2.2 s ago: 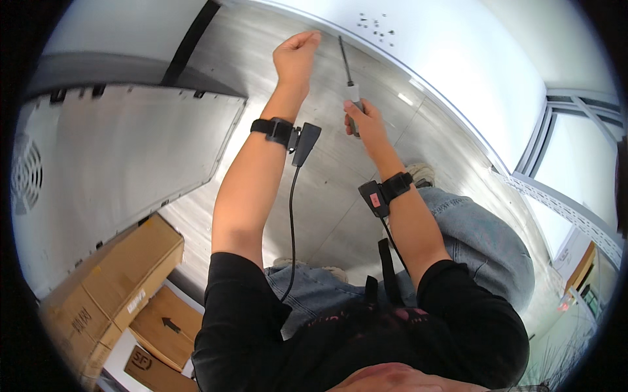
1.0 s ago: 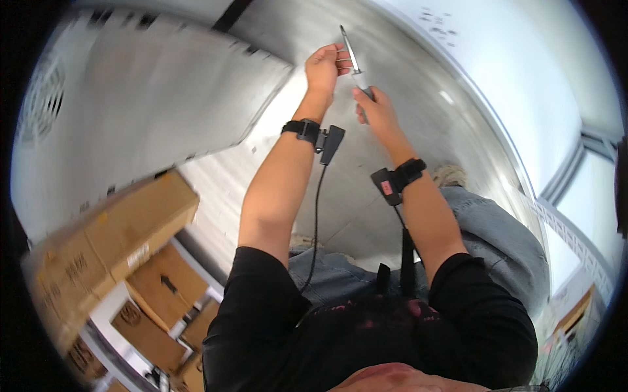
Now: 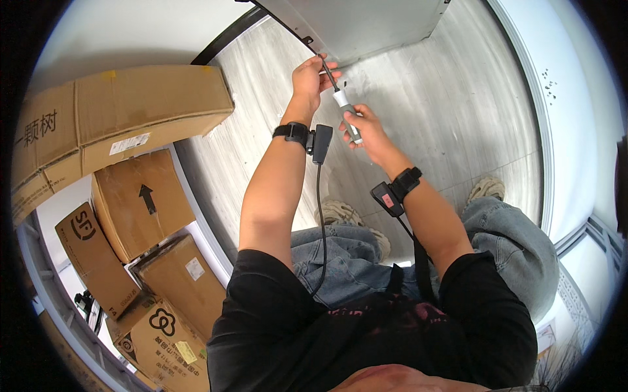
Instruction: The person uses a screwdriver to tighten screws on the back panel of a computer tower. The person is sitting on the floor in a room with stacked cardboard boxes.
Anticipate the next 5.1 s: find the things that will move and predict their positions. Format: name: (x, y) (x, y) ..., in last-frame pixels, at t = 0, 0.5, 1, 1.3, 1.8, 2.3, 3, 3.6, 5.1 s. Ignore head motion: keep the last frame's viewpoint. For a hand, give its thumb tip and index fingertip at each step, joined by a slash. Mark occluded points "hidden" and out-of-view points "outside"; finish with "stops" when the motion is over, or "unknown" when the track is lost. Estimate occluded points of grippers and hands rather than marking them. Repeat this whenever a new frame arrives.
screwdriver with gray and white handle: (341, 100) (341, 96) (338, 100) (338, 101) (338, 100) (337, 101) (337, 102) (351, 107) (460, 109)
left hand: (317, 60)/(326, 57) (317, 56)/(324, 53) (326, 57)/(321, 58) (322, 57)/(322, 57) (324, 58)/(321, 58) (323, 58)/(321, 58) (323, 56)/(324, 57) (337, 56)/(339, 58) (476, 54)/(474, 55)
right hand: (346, 112)/(347, 113) (350, 106)/(345, 111) (338, 116)/(340, 114) (339, 122)/(340, 113) (334, 131)/(338, 120) (336, 135)/(341, 121) (341, 133)/(339, 120) (351, 137)/(354, 125) (451, 121)/(451, 117)

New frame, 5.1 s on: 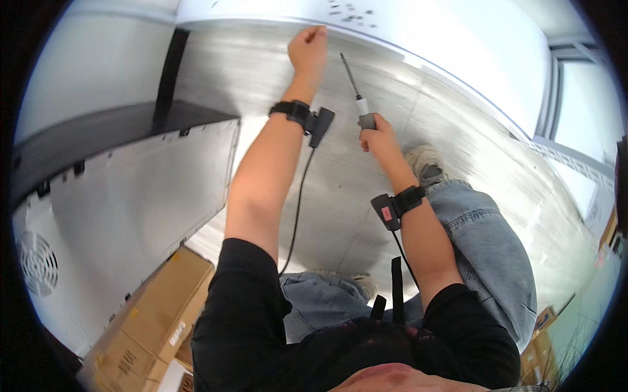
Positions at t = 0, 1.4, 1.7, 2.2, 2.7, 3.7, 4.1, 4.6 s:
screwdriver with gray and white handle: (362, 107) (258, 201) (257, 201) (254, 203) (254, 203) (253, 203) (259, 199) (263, 195)
left hand: (321, 30)/(323, 31) (227, 185)/(228, 180) (227, 185)/(228, 180) (225, 186)/(227, 182) (226, 185)/(227, 182) stops
right hand: (361, 133)/(360, 123) (269, 211)/(273, 203) (268, 209)/(273, 203) (266, 207)/(270, 207) (268, 206)/(269, 209) (265, 219)/(268, 204) (272, 216)/(272, 203) (279, 208)/(276, 195)

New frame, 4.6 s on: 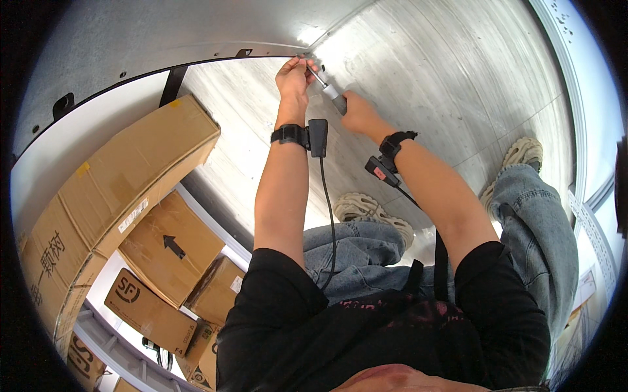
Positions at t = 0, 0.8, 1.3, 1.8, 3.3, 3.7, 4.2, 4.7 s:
right hand: (344, 115)/(344, 100) (346, 116)/(351, 100) (346, 120)/(345, 104) (336, 129)/(340, 107) (339, 121)/(343, 113) (339, 115)/(340, 113) (335, 116)/(340, 105) (334, 119)/(342, 107)

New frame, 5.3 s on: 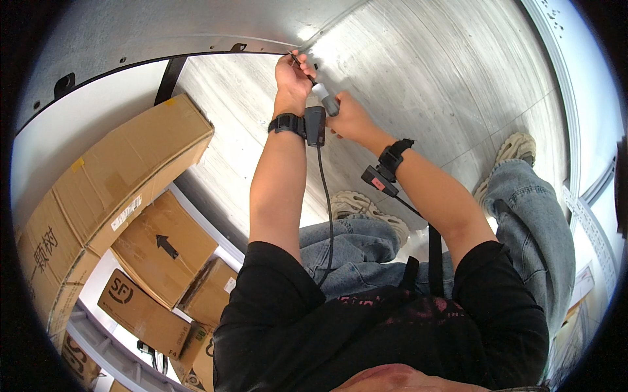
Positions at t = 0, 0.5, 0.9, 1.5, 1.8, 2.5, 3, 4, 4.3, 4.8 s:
screwdriver with gray and white handle: (321, 92) (325, 91) (356, 77) (548, 48) hidden (581, 82) (530, 23) (379, 55) (364, 69) (356, 66)
small metal screw: (289, 53) (293, 55) (318, 42) hidden hidden hidden hidden hidden hidden hidden
left hand: (290, 56)/(297, 52) (291, 55)/(298, 54) (314, 41)/(324, 36) unknown
right hand: (325, 120)/(334, 106) (326, 115)/(339, 102) (361, 96)/(371, 89) unknown

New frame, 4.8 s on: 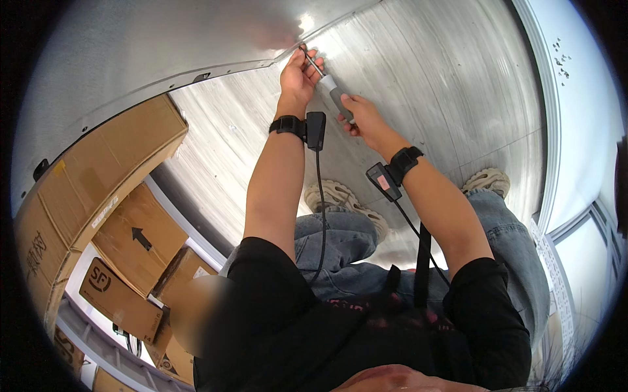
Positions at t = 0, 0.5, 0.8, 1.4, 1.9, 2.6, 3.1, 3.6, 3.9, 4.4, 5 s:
left hand: (298, 53)/(305, 47) (302, 52)/(305, 48) (300, 53)/(304, 50) (300, 52)/(304, 50) (307, 54)/(311, 56) (308, 58)/(312, 59) (309, 55)/(311, 55) (304, 51)/(302, 51) stops
right hand: (344, 96)/(338, 105) (348, 94)/(342, 107) (349, 94)/(338, 107) (348, 95)/(334, 108) (331, 100)/(326, 112) (335, 108)/(336, 101) (333, 116)/(341, 94) (330, 118)/(337, 101) (331, 120)/(335, 102) (334, 116)/(338, 103) (326, 112)/(336, 96)

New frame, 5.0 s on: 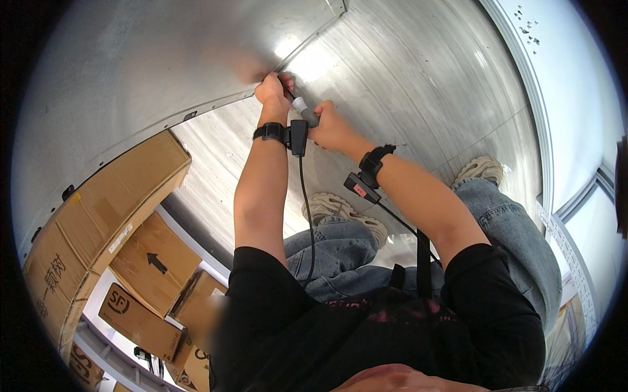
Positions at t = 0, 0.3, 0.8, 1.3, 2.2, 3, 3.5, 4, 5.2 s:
screwdriver with gray and white handle: (300, 106) (302, 107) (322, 100) (400, 69) (503, 84) (373, 77) (352, 73) (351, 73) (346, 75)
small metal screw: (282, 73) (284, 74) (288, 75) (359, 23) (498, 17) hidden hidden hidden hidden
left hand: (276, 73)/(282, 73) (276, 73)/(282, 74) (286, 71)/(291, 70) (355, 19)/(360, 20) (497, 19)/(495, 15) (350, 44)/(361, 46) (327, 43)/(331, 41) stops
right hand: (308, 130)/(317, 113) (308, 130)/(312, 118) (332, 117)/(337, 102) (410, 84)/(409, 80) (504, 99)/(501, 92) (381, 89)/(381, 85) (363, 84)/(358, 82) (364, 83)/(358, 82) (350, 96)/(354, 86)

